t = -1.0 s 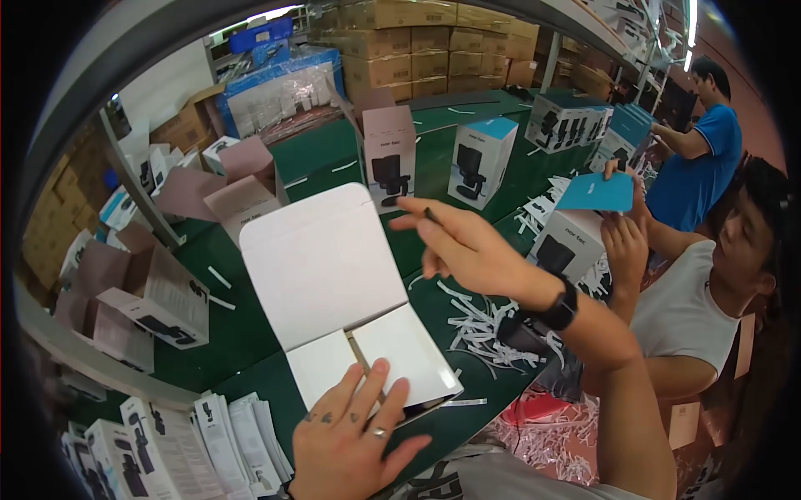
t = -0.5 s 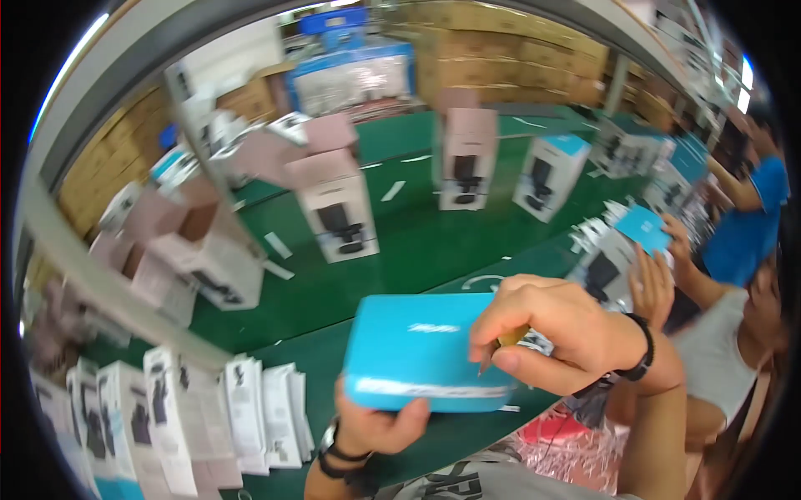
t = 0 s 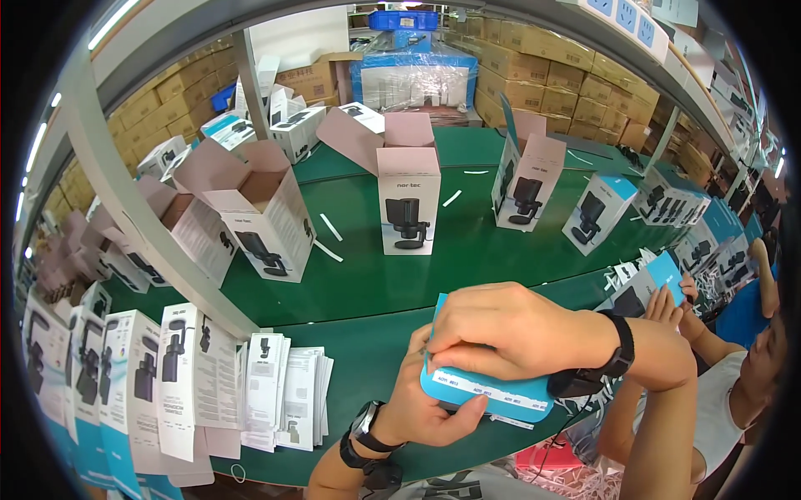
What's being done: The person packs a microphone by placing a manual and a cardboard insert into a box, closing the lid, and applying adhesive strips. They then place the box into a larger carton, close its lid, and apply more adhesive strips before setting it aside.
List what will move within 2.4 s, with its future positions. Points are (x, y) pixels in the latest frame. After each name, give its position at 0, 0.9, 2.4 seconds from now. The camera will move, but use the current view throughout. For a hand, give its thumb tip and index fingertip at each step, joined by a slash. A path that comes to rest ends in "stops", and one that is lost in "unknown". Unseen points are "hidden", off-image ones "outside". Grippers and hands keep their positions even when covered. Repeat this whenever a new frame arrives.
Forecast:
microphone box with blue lid: (482, 381) (504, 341) (516, 344)
small yellow-handled blade tool: (575, 360) (585, 389) (559, 362)
left hand: (481, 401)/(483, 372) (472, 385)/(477, 362) (512, 399)/(524, 309)
right hand: (448, 367)/(444, 356) (554, 395)/(566, 349) (525, 395)/(528, 338)

